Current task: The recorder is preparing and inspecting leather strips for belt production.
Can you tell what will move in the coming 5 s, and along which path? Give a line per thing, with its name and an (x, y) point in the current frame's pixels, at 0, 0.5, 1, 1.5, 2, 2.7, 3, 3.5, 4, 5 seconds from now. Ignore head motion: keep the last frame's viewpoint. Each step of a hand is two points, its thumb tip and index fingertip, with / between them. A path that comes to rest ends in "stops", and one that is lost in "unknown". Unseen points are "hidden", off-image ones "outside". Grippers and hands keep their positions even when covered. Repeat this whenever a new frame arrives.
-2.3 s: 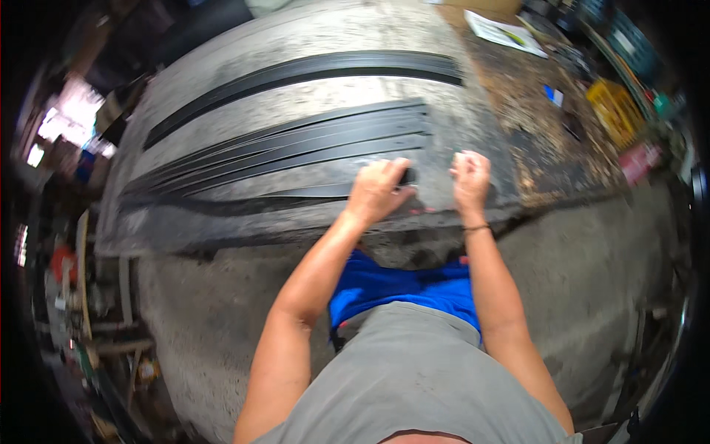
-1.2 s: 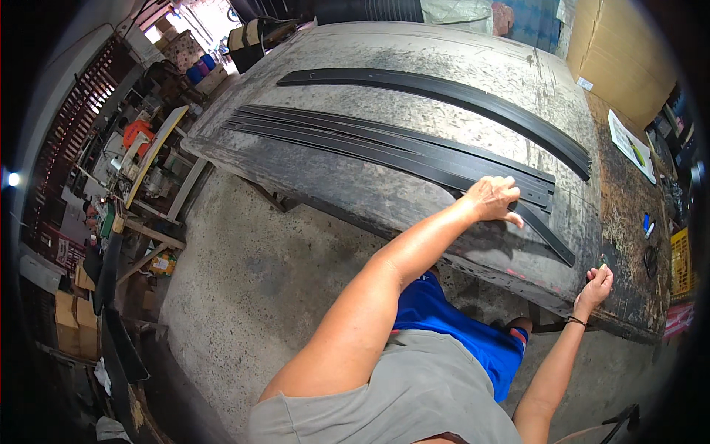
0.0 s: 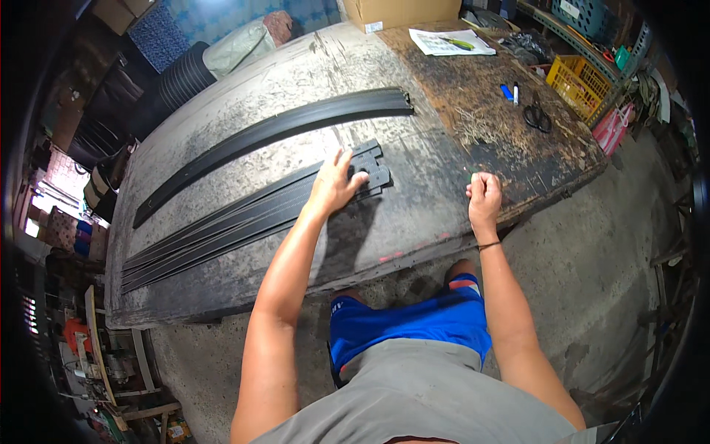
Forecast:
long black leather strip: hidden hidden (243, 192) (209, 320) (270, 283) (247, 264) (255, 259) stops
small green lighter: (475, 179) (474, 183) (477, 178) (488, 173) (564, 255) hidden hidden hidden (495, 196) (396, 220)
left hand: (366, 176)/(349, 151) (343, 134)/(332, 120) (295, 148)/(296, 141) (259, 278)/(252, 260) (464, 285)/(452, 262) (313, 249)/(304, 228) (316, 244)/(307, 225) (370, 236)/(366, 228) (386, 221)/(385, 218) (383, 219)/(380, 221)
right hand: (474, 174)/(474, 182) (476, 179)/(474, 183) (476, 175)/(474, 180) (495, 168)/(491, 165) (566, 257)/(565, 254) (540, 327)/(540, 324) (554, 344)/(549, 343) (576, 332)/(574, 329) (503, 190)/(506, 177) (400, 219)/(406, 218)

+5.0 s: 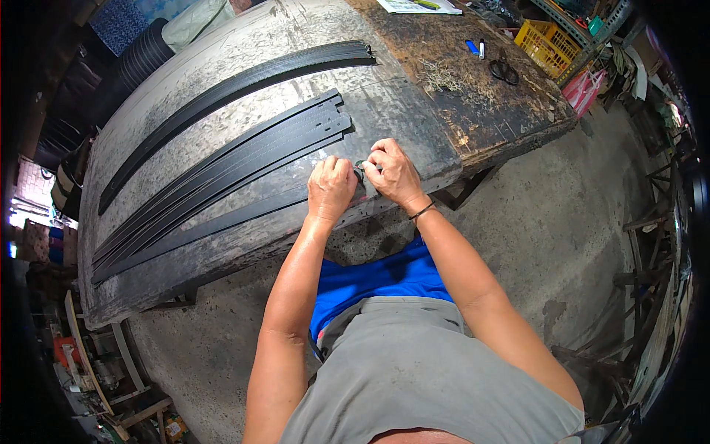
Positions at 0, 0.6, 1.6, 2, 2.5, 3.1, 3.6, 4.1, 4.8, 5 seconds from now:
small green lighter: (362, 166) (363, 165) (362, 165) (362, 166) (376, 154) (373, 161) (360, 159) stops
left hand: (349, 166)/(345, 169) (347, 166)/(345, 168) (345, 185)/(339, 177) (346, 185)/(340, 171) (351, 185)/(353, 167) (343, 180)/(338, 167) (336, 173)/(329, 175) stops
right hand: (366, 165)/(373, 165) (367, 163)/(374, 164) (367, 165)/(373, 165) (366, 166)/(373, 165) (376, 150)/(381, 154) (374, 158)/(379, 161) (362, 153)/(367, 157) (358, 160)/(363, 161) stops

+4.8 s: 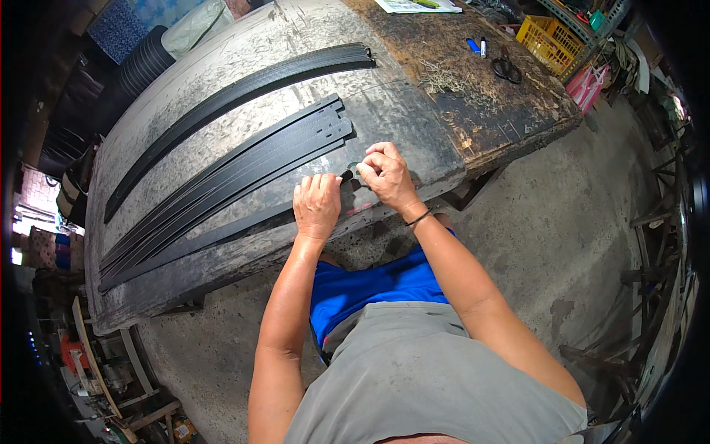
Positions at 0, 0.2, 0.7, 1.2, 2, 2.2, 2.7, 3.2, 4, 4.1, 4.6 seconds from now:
small green lighter: (357, 169) (358, 168) (357, 168) (357, 168) (377, 153) (377, 151) (361, 161) (355, 162) (362, 157) (365, 154) (371, 151)
left hand: (339, 181)/(333, 182) (339, 181)/(333, 182) (339, 181)/(332, 182) (339, 181)/(332, 181) (335, 182)/(337, 171) (335, 180)/(343, 164) stops
right hand: (361, 167)/(365, 167) (361, 167)/(365, 167) (360, 168)/(365, 167) (359, 168)/(365, 167) (372, 151)/(376, 155) (375, 148)/(379, 153) (362, 160)/(367, 161) (359, 162)/(364, 160) (361, 158)/(367, 158) (364, 154)/(370, 157) (370, 150)/(375, 154)

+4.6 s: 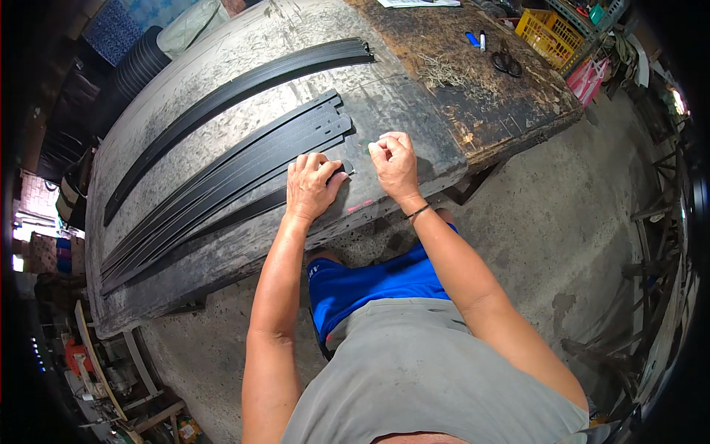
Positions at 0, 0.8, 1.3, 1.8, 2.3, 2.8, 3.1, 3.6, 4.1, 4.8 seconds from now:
long black leather strip: (220, 221) (219, 221) (220, 222) (220, 223) (220, 222) (220, 223) (219, 223) (221, 223) (222, 235) (221, 237)
small green lighter: (372, 148) (363, 160) (357, 170) (356, 171) (357, 169) (357, 170) (357, 169) (375, 152) stops
left hand: (343, 177)/(338, 162) (345, 173)/(345, 171) (344, 172)/(341, 171) (344, 172)/(342, 171) (341, 175)/(339, 175) (345, 192)/(333, 195) (345, 191)/(335, 192) (357, 202)/(355, 180) (377, 241)/(372, 203) (351, 196)/(340, 176)
right hand: (370, 147)/(376, 150) (365, 157)/(371, 159) (359, 168)/(368, 167) (361, 168)/(366, 168) (360, 168)/(367, 167) (359, 170)/(367, 168) (361, 168)/(368, 167) (374, 150)/(378, 155) (379, 145)/(382, 149) (377, 144)/(382, 149)

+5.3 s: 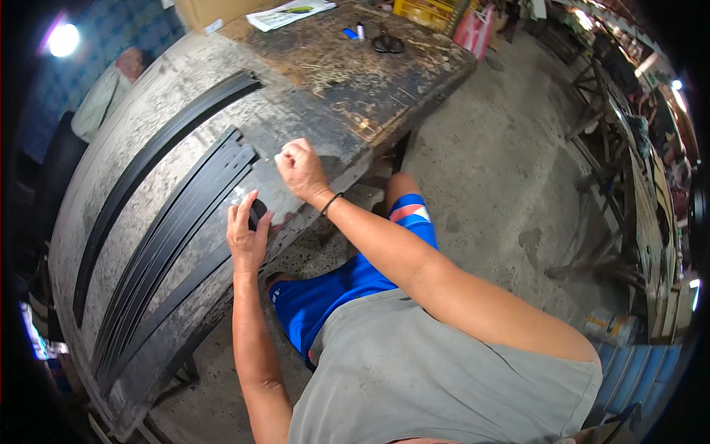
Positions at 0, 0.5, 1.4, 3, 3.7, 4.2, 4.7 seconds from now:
long black leather strip: (183, 289) (162, 312) (160, 318) (173, 283) stops
small green lighter: (276, 159) (298, 150) (293, 154) (317, 112) (280, 190) (280, 191) (282, 182)
left hand: (266, 214)/(253, 193) (223, 204)/(228, 198) (226, 195)/(227, 195) (281, 211)/(276, 197) (280, 211)/(267, 205) unknown
right hand: (280, 156)/(287, 159) (294, 146)/(299, 151) (294, 147)/(297, 150) (314, 110)/(313, 113) (283, 187)/(288, 183) (283, 189)/(288, 184) (282, 180)/(289, 178)

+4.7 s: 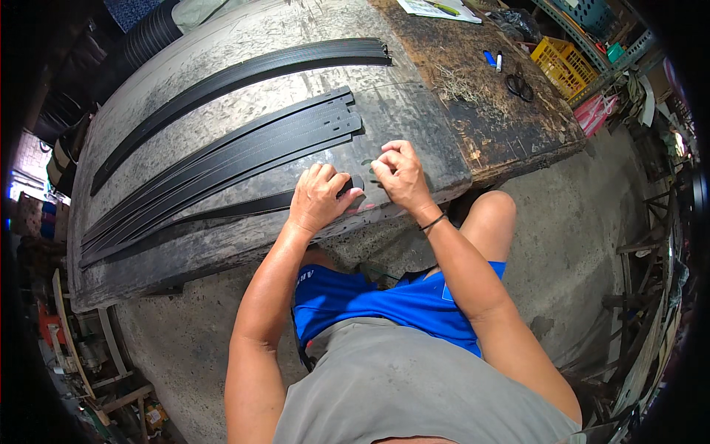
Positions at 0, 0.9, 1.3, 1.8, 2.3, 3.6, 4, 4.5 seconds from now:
long black leather strip: (220, 211) (223, 212) (192, 230) (186, 190) (195, 177) hidden hidden hidden
long black leather strip: hidden hidden hidden hidden hidden (150, 172) (212, 247) (210, 228)
small green lighter: (373, 166) (432, 123) (461, 114) (478, 111) (474, 116) (483, 113) (502, 114) (510, 118)
left hand: (357, 193)/(349, 177) (356, 192)/(351, 165) (293, 215)/(273, 190) (316, 148)/(295, 124) (281, 136)/(261, 113) (190, 158)/(179, 142) (393, 219)/(373, 190) (346, 205)/(336, 179)
right hand: (374, 164)/(381, 166) (434, 119)/(429, 122) (465, 114)/(462, 108) (482, 109)/(476, 104) (481, 114)/(476, 109) (491, 112)/(484, 110) (508, 112)/(502, 109) (515, 116)/(510, 113)

